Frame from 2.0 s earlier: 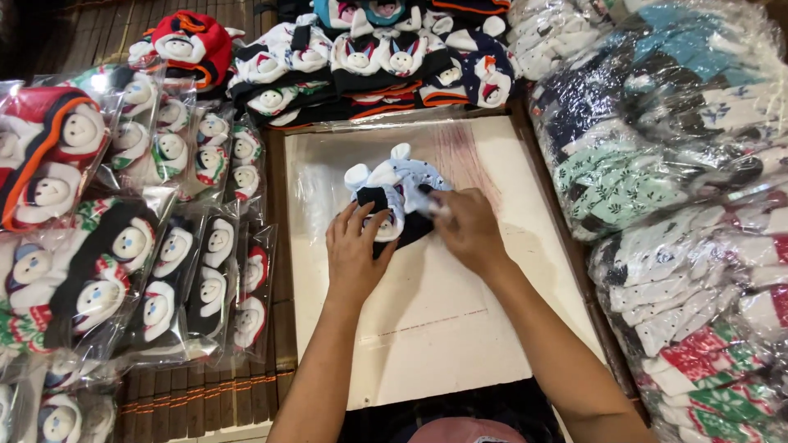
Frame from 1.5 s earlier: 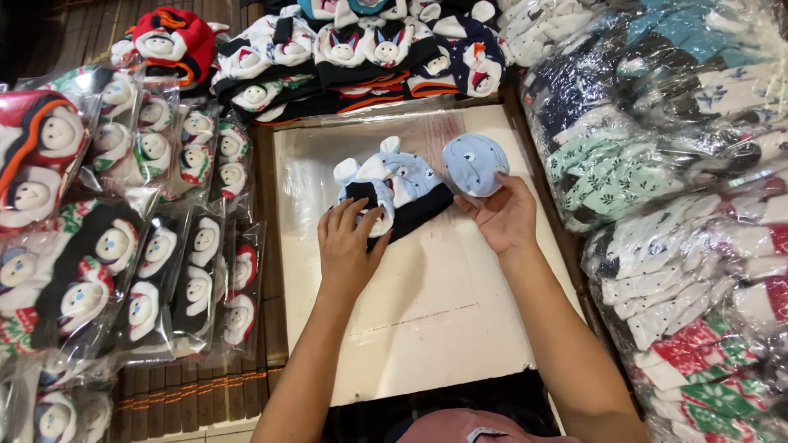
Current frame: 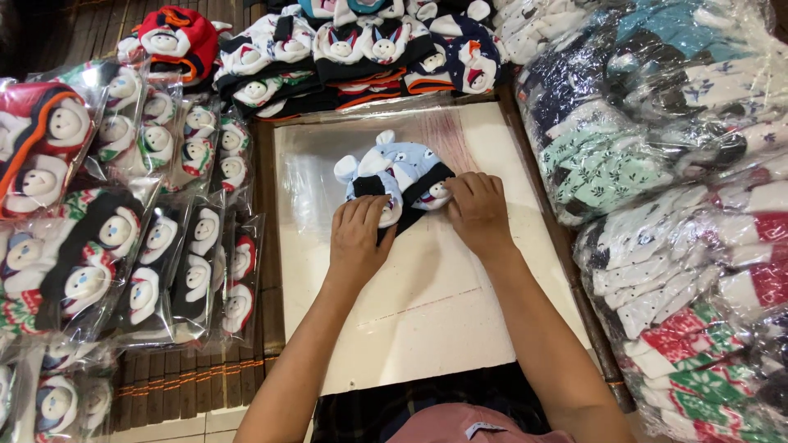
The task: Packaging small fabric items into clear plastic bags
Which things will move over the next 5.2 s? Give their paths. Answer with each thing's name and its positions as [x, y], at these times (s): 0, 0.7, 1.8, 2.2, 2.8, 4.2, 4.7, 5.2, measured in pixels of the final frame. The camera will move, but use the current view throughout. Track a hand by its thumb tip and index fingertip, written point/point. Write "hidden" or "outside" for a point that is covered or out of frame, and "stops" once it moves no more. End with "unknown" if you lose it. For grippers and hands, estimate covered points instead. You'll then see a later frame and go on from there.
light blue baby hat with ears: [398, 180] [397, 179] [394, 177] [389, 185] [386, 187] [371, 179] [401, 169] [405, 167]
light blue baby bootie: [377, 204] [370, 209] [381, 226] [384, 237] [390, 233] hidden hidden hidden
clear plastic bag: [406, 255] [406, 255] [406, 255] [406, 255] [406, 255] [406, 255] [406, 255] [419, 238]
left hand: [393, 225]/[389, 195] [386, 235]/[343, 189] [376, 196]/[369, 197] [378, 225]/[372, 212] [378, 255]/[378, 225] [378, 228]/[368, 183] [410, 300]/[408, 279] [398, 278]/[398, 247]
right hand: [454, 198]/[444, 187] [378, 230]/[369, 213] [381, 235]/[380, 224] [385, 252]/[384, 231] [423, 209]/[424, 192] [388, 228]/[389, 206] [423, 184]/[420, 175] [425, 184]/[424, 178]

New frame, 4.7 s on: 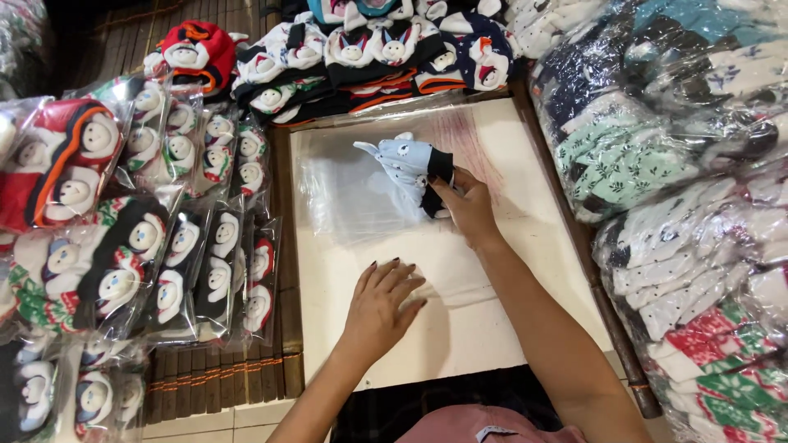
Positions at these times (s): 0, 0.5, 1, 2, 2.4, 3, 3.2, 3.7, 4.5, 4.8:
light blue baby hat with ears: [412, 170] [417, 167] [434, 145] [453, 283] [445, 278] [436, 237] [428, 239] [433, 246] [456, 250] [459, 249]
clear plastic bag: [425, 252] [432, 239] [428, 246] [405, 231] [420, 236] [440, 229] [434, 227] [434, 234] [450, 244] [454, 244]
left hand: [423, 302]/[420, 281] [410, 280]/[409, 249] [393, 281]/[395, 264] [382, 267]/[380, 223] [385, 262]/[402, 247] [435, 295]/[456, 275] [424, 293]/[442, 274] [416, 299]/[433, 281] [440, 303]/[454, 289] [439, 307]/[451, 287]
right hand: [435, 184]/[433, 175] [437, 184]/[437, 178] [456, 171]/[462, 176] [499, 317]/[489, 291] [484, 306]/[473, 288] [455, 292]/[462, 281] [442, 291]/[446, 265] [424, 306]/[443, 257] [470, 315]/[471, 271] [463, 312]/[462, 270]

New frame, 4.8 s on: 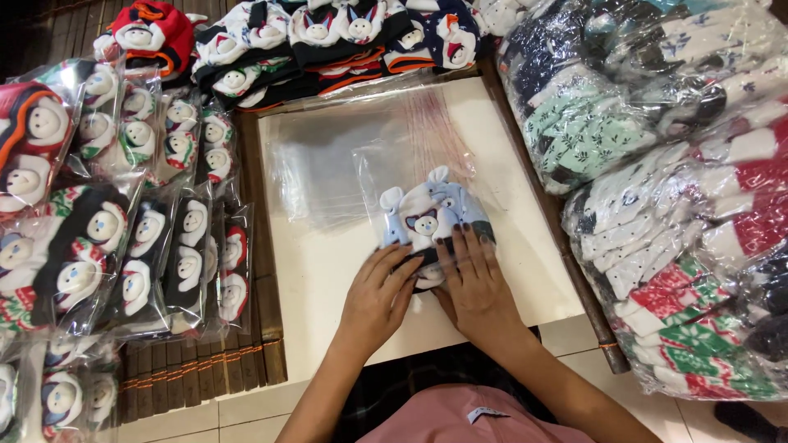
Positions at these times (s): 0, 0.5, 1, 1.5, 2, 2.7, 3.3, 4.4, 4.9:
light blue baby hat with ears: [431, 219] [431, 218] [418, 210] [417, 212] [414, 213] [404, 191] [385, 179] [377, 185] [397, 208]
light blue baby bootie: [478, 249] [486, 248] [470, 241] [466, 241] [452, 245] [442, 223] [430, 202] hidden hidden
light blue baby bootie: [427, 276] [422, 277] [420, 269] [418, 262] [407, 260] [397, 239] [382, 224] hidden [387, 262]
clear plastic bag: [426, 214] [427, 213] [415, 210] [415, 214] [412, 211] [406, 195] [381, 182] [379, 195] [402, 224]
left hand: [414, 277]/[425, 256] [405, 281]/[407, 260] [395, 276]/[396, 274] [392, 283]/[388, 257] [376, 270]/[374, 258] [363, 241]/[365, 229] [360, 250]/[365, 243] [420, 225]/[429, 197] [451, 283]/[461, 246]
right hand: [438, 281]/[435, 240] [426, 291]/[427, 249] [398, 286]/[405, 246] [484, 269]/[477, 210] [469, 252]/[473, 235] [445, 270]/[457, 265] [380, 279]/[383, 237] [410, 262]/[405, 239] [406, 270]/[404, 232]

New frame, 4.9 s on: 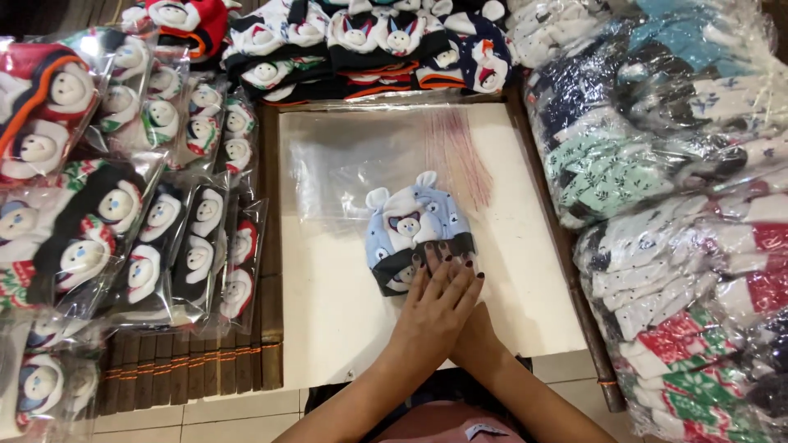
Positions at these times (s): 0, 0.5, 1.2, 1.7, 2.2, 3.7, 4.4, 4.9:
light blue baby hat with ears: [416, 228] [410, 207] [409, 207] [407, 205] [412, 207] [415, 202] [406, 201] [404, 205]
light blue baby bootie: [399, 279] [396, 254] [399, 252] [398, 250] [402, 251] [399, 238] [390, 241] [388, 253]
clear plastic bag: [419, 244] [416, 234] [415, 239] [413, 234] [419, 235] [419, 220] [410, 211] [404, 215]
left hand: [462, 310]/[477, 274] [461, 316]/[478, 281] [370, 277]/[369, 278] [378, 284]/[373, 282] [369, 281]/[367, 280] [357, 262]/[361, 258] [345, 272]/[350, 260] [361, 268]/[361, 228]
right hand: [415, 289]/[419, 252] [403, 264]/[409, 228] [511, 266]/[509, 251] [475, 255]/[474, 228] [488, 258]/[483, 236] [492, 252]/[494, 225] [488, 245]/[495, 235] [437, 258]/[443, 214]

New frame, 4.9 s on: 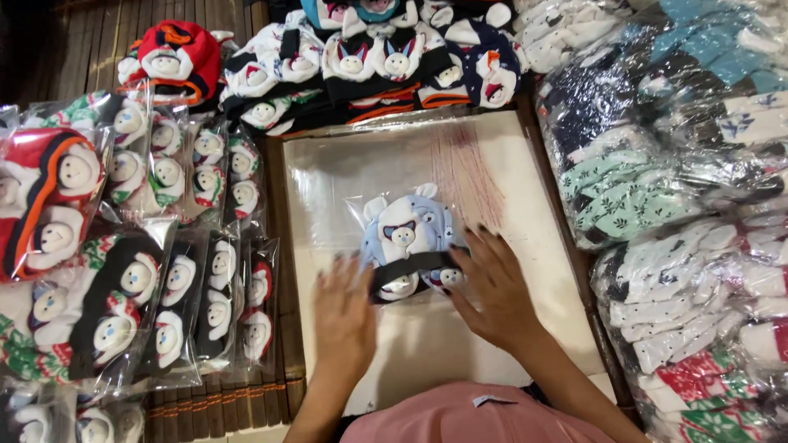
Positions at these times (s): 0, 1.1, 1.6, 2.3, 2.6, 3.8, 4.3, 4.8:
light blue baby hat with ears: [410, 236] [416, 247] [417, 245] [420, 239] [418, 237] [423, 245] stops
light blue baby bootie: [446, 278] [448, 294] [453, 286] [463, 269] [462, 268] [463, 285] hidden hidden
light blue baby bootie: [398, 287] [403, 300] [402, 293] [416, 287] [415, 284] [412, 296] [417, 301] [417, 301]
clear plastic bag: [411, 246] [416, 256] [418, 259] [428, 265] [428, 265] [425, 260] stops
left hand: [372, 301]/[369, 263] [389, 291]/[377, 250] [364, 307]/[365, 301] [380, 324]/[387, 318] [388, 324]/[386, 320] [356, 331]/[367, 313] [415, 313]/[403, 271] [415, 315]/[401, 273]
right hand: [448, 288]/[451, 247] [458, 289]/[463, 242] [482, 304]/[481, 296] [510, 290]/[502, 280] [494, 274]/[495, 277] [496, 302]/[498, 286] [445, 303]/[450, 256] [442, 305]/[449, 260]

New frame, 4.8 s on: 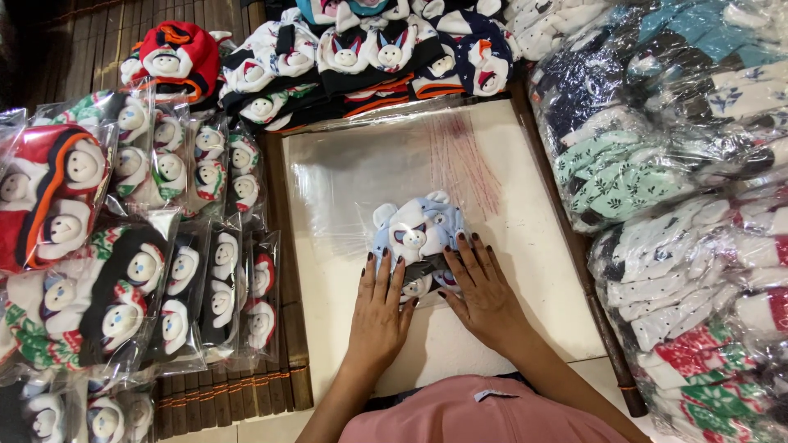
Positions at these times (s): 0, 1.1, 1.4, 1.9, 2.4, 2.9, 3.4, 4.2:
light blue baby hat with ears: [419, 236] [419, 237] [424, 238] [424, 248] outside outside outside outside
clear plastic bag: [420, 246] [419, 247] [427, 246] [427, 257] outside outside outside outside
left hand: [415, 302]/[400, 261] [372, 297]/[373, 280] [374, 278]/[371, 257] [395, 272]/[379, 242] outside outside unknown
right hand: [442, 292]/[447, 246] [422, 305]/[422, 265] [429, 304]/[429, 273] [443, 318]/[448, 286] [454, 308]/[453, 291] [450, 307]/[446, 291] [442, 293]/[437, 272] [430, 240]/[437, 238]

